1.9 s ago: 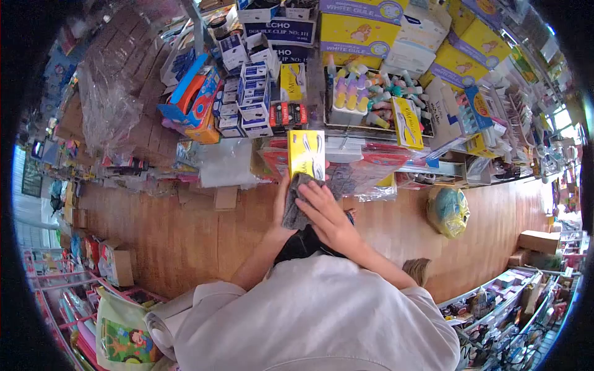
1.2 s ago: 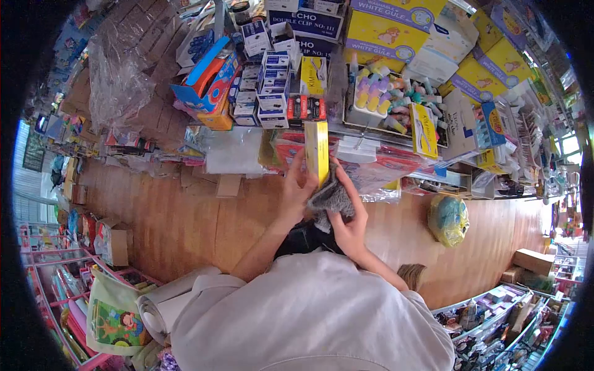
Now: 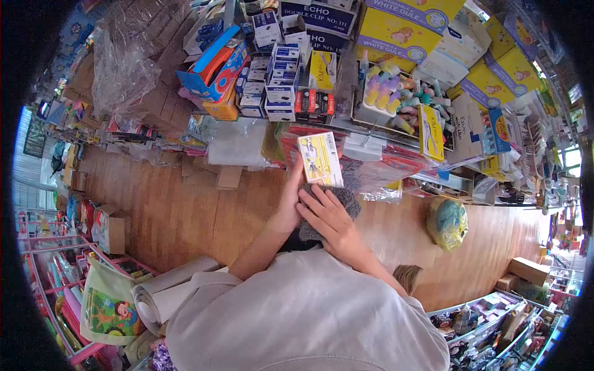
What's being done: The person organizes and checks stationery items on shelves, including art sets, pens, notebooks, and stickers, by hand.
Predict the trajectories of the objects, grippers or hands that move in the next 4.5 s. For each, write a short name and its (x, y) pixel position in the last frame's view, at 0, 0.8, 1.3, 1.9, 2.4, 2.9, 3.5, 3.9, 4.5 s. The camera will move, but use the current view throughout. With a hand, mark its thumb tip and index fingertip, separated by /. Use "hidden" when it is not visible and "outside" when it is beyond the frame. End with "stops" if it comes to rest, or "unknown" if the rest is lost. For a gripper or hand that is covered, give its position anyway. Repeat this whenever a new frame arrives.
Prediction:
gray cleaning cloth: (332, 210) (329, 222) (351, 216) (346, 242) (397, 225) (429, 186) (412, 208) (393, 228) (391, 223)
yellow KIM hole punch box: (321, 169) (324, 181) (327, 198) (307, 185) (377, 174) (433, 136) (433, 130) stops
yellow KIM hole punch box: (322, 70) (322, 70) (322, 70) (322, 70) (322, 70) (322, 70) (324, 66) (319, 61) (329, 60)
left hand: (298, 155)/(327, 149) (303, 167)/(330, 160) (316, 175)/(329, 172) (290, 169)/(301, 166) (360, 159)/(359, 147) (337, 161)/(346, 159) (333, 72)/(323, 64) (333, 79)/(322, 69) (331, 69)/(325, 59)
right hand: (329, 222)/(308, 198) (334, 241)/(310, 224) (360, 223)/(348, 200) (353, 246)/(343, 228) (383, 217)/(391, 208) (443, 164)/(437, 166) (424, 185)/(417, 185) (399, 209)/(391, 213) (394, 205)/(388, 207)

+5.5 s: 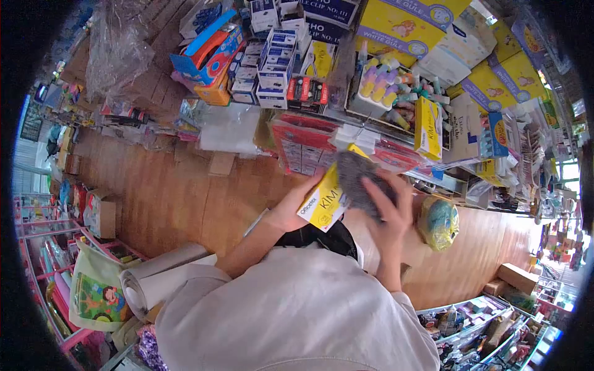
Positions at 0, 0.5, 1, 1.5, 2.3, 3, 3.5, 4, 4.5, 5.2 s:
gray cleaning cloth: (360, 183) (327, 186) (306, 215) (328, 208) (352, 185) (316, 202) (318, 194) (313, 185) (337, 181) (308, 216)
yellow KIM hole punch box: (332, 191) (333, 188) (335, 181) (331, 186) (326, 193) (322, 180) (320, 192) (323, 186) (327, 188) (298, 172)
left hand: (315, 171)/(341, 175) (309, 174)/(333, 178) (311, 172)/(337, 175) (309, 171)/(333, 175) (326, 174)/(347, 181) (308, 169)/(317, 162) (300, 156)/(330, 159) (301, 159)/(332, 160) (304, 168)/(332, 161) (280, 144)/(306, 144)
right hand: (362, 210)/(371, 179) (333, 213)/(325, 189) (319, 235)/(306, 216) (333, 222)/(325, 203) (355, 202)/(357, 176) (319, 220)/(307, 199) (326, 214)/(314, 193) (308, 193)/(310, 176) (309, 194)/(308, 178) (308, 213)/(303, 205)

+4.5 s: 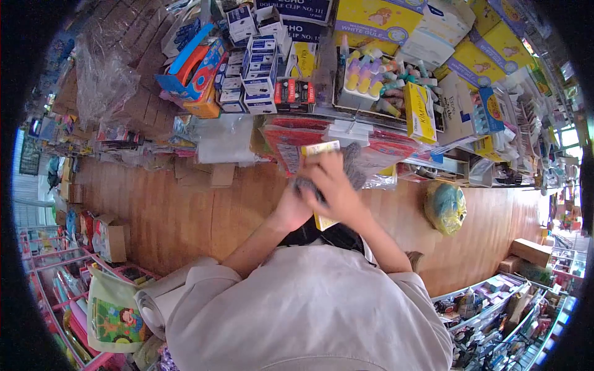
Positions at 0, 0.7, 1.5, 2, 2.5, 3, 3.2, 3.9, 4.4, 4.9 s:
gray cleaning cloth: (332, 176) (306, 214) (340, 190) (343, 185) (347, 210) (372, 214) (413, 188) (414, 177) (394, 214) (387, 215)
yellow KIM hole punch box: (324, 185) (295, 173) (317, 190) (322, 193) (283, 164) (363, 151) (418, 130) (424, 111) stops
yellow KIM hole punch box: (302, 60) (302, 60) (302, 60) (302, 60) (302, 60) (302, 60) (302, 60) (302, 60) (304, 58) (311, 49)
left hand: (297, 168)/(325, 157) (272, 147)/(299, 144) (301, 163)/(303, 157) (310, 163)/(310, 159) (257, 141)/(268, 140) (348, 156)/(343, 136) (357, 185)/(363, 177) (301, 131)/(305, 121) (310, 64)/(305, 62) (306, 51)/(301, 45)
right hand: (306, 193)/(303, 178) (306, 212)/(301, 205) (322, 189)/(338, 178) (325, 176)/(343, 168) (330, 210)/(340, 194) (373, 189)/(378, 179) (424, 162)/(422, 157) (428, 145)/(419, 151) (404, 185)/(395, 192) (393, 186)/(385, 193)

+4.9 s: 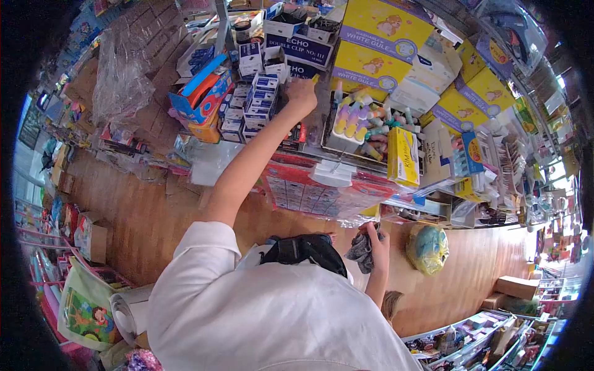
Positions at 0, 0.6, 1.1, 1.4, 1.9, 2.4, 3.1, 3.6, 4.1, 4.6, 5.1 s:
gray cleaning cloth: (362, 249) (367, 233) (315, 212) (284, 237) (306, 200) (306, 193) (320, 206) (287, 230) (286, 228) (294, 229) (321, 256)
yellow KIM hole punch box: (309, 91) (325, 180) (302, 215) (298, 196) (299, 209) (305, 215) (308, 224) (292, 195) (282, 194) (281, 190) (295, 188)
left hand: (304, 93)/(300, 86) (324, 172)/(328, 165) (288, 206)/(310, 210) (275, 194)/(299, 196) (278, 201)/(299, 202) (288, 210)/(307, 212) (295, 203)/(309, 197) (265, 191)/(275, 183) (264, 190)/(275, 176) (260, 190)/(282, 178) (275, 176)/(296, 168)
right hand: (370, 223)/(362, 230) (389, 206)/(380, 212) (308, 212)/(310, 203) (286, 233)/(285, 229) (300, 189)/(303, 179) (299, 181)/(307, 170) (312, 186)/(317, 186) (289, 240)/(279, 200) (284, 249)/(265, 214) (286, 246)/(273, 207) (323, 263)/(316, 227)

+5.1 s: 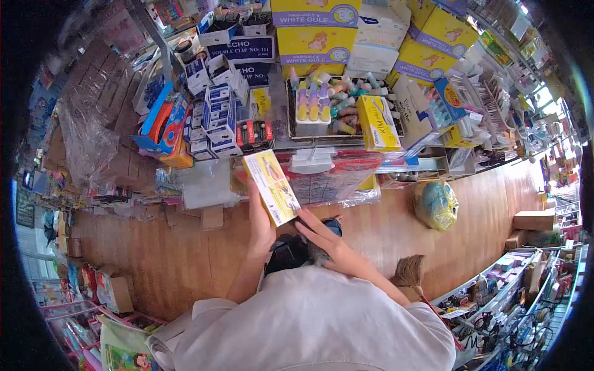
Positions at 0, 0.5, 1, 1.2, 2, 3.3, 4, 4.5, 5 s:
gray cleaning cloth: (316, 249) (373, 222) (383, 176) (379, 175) (389, 219) (300, 208) (285, 206) (306, 189) (316, 188)
yellow KIM hole punch box: (272, 187) (352, 165) (384, 121) stops
yellow KIM hole punch box: (260, 103) (260, 103) (260, 103) (260, 103) (260, 99) (300, 209) (280, 212) (308, 219) (314, 213)
left hand: (248, 182)/(269, 168) (354, 162)/(344, 144) (346, 185)/(358, 177) (303, 176)/(317, 172) (263, 102)/(259, 99) (283, 194)/(307, 188) (260, 201)/(281, 184) (285, 200)/(305, 188) (293, 192)/(316, 184)
right hand: (321, 253)/(301, 221) (363, 209)/(372, 195) (402, 147)/(398, 153) (396, 145)/(386, 154) (399, 194)/(391, 204) (298, 219)/(290, 190) (285, 216)/(272, 192) (301, 191)/(288, 166) (316, 203)/(304, 175)

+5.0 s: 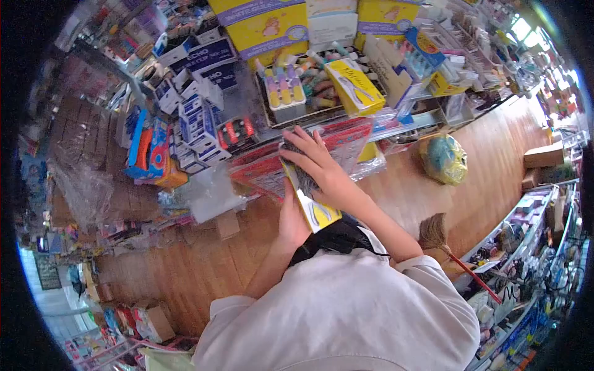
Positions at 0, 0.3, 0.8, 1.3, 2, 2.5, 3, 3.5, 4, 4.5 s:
gray cleaning cloth: (302, 169) (314, 227) (296, 213) (285, 229) (281, 199) (358, 190) (381, 138) (377, 132) (395, 129) (377, 120)
yellow KIM hole punch box: (355, 84) (355, 84) (355, 84) (355, 84) (355, 84) (355, 84) hidden hidden hidden (345, 92)
yellow KIM hole punch box: (309, 195) (272, 183) (297, 198) (270, 196) (291, 197) (315, 148) (363, 79) (356, 78) (357, 80) (334, 90)
left hand: (282, 180)/(305, 165) (250, 178)/(278, 163) (274, 190)/(296, 176) (250, 198)/(270, 181) (264, 198)/(269, 184) (294, 140)/(292, 131) (325, 107)/(325, 98) (346, 89)/(334, 81) (346, 76)/(341, 83) (346, 81)/(350, 82)
right hand: (307, 184)/(284, 159) (321, 233)/(297, 215) (307, 221)/(277, 205) (298, 235)/(267, 221) (296, 207)/(262, 189) (346, 193)/(345, 161) (388, 103)/(387, 107) (371, 104)/(371, 124) (392, 92)/(375, 104) (355, 114)/(374, 98)

